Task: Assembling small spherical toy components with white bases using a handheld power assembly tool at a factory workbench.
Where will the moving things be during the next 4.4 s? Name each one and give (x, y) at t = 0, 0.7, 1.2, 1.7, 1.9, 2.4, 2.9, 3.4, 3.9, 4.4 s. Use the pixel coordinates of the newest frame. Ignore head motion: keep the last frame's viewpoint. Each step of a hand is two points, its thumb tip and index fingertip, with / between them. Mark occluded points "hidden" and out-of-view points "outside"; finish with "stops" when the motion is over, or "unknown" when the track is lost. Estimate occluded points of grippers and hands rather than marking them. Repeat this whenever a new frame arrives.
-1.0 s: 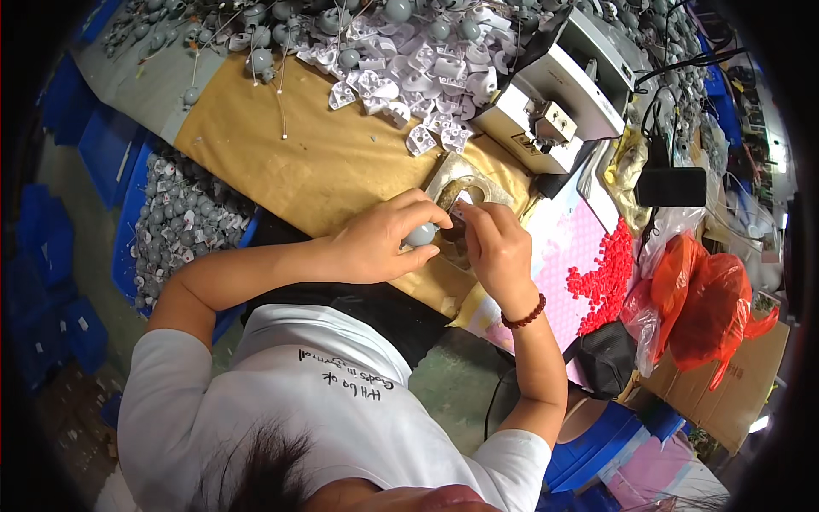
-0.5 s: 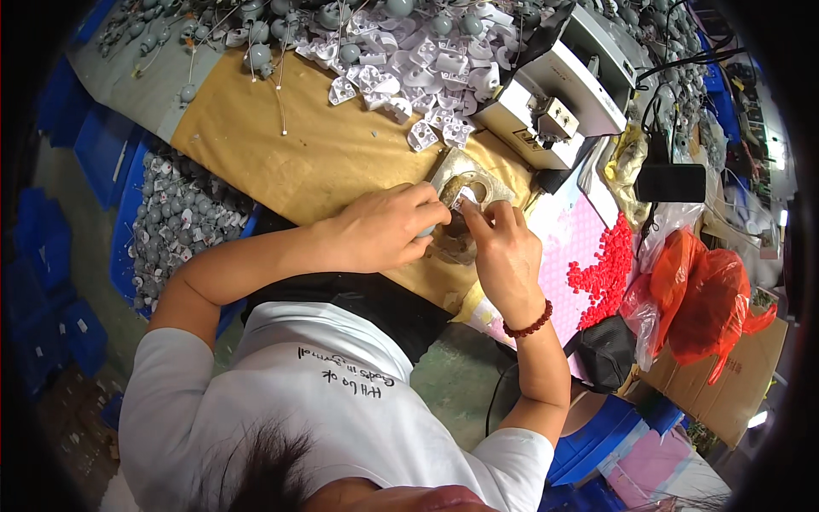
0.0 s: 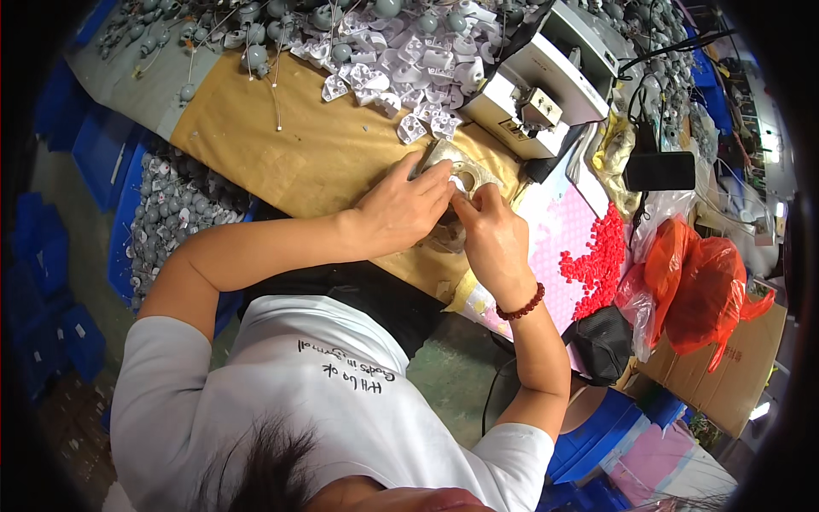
grey toy ball with wire: (461, 204) (518, 189) (515, 182) (469, 184) (470, 184) (468, 184) (466, 176) (464, 177) (467, 182) (464, 185)
black electric screwdriver: (550, 156) (550, 156) (550, 156) (550, 156) (550, 156) (550, 156) (550, 156) (651, 176) (611, 76) (596, 167)
left hand: (427, 212)/(445, 184) (425, 209)/(446, 186) (429, 212)/(446, 188) (427, 206)/(438, 190) (430, 205)/(437, 189) (439, 199)/(449, 182) (446, 195)/(463, 175) stops
right hand: (469, 221)/(460, 198) (511, 198)/(526, 175) (514, 178)/(512, 158) (459, 195)/(477, 184) (454, 195)/(477, 190) (454, 196)/(483, 170) (542, 154)/(564, 143) (625, 138)/(664, 143) (576, 61)/(604, 52) (524, 147)/(594, 115)

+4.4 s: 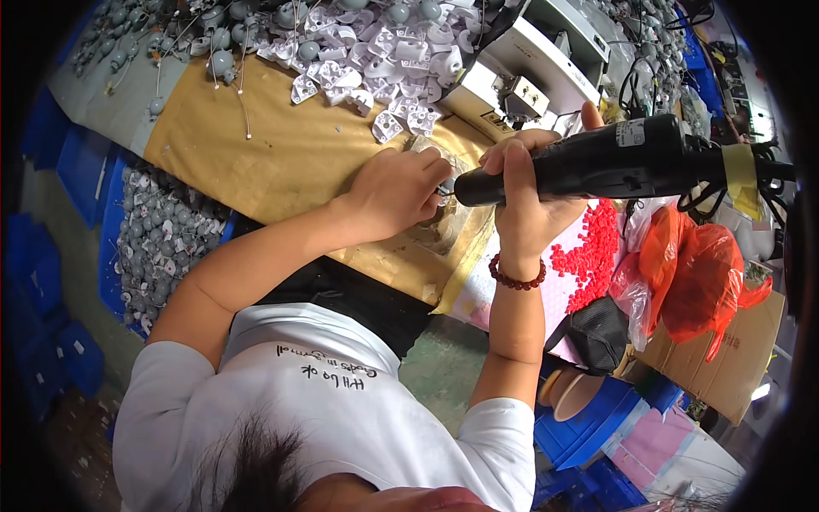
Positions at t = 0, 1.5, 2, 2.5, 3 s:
grey toy ball with wire: (445, 184) (448, 192) (205, 266) hidden hidden
black electric screwdriver: (589, 164) (549, 143) stops
white plastic base: (386, 125) (386, 125) (386, 125) (403, 153) (421, 185)
left hand: (430, 199)/(442, 179) (425, 200)/(437, 181) (208, 287)/(229, 256) (378, 139)/(386, 127) (412, 190)/(422, 178)
right hand: (507, 145)/(586, 106) (464, 175)/(467, 169) (542, 232)/(547, 220) (559, 252)/(559, 244) (516, 229)/(524, 226)

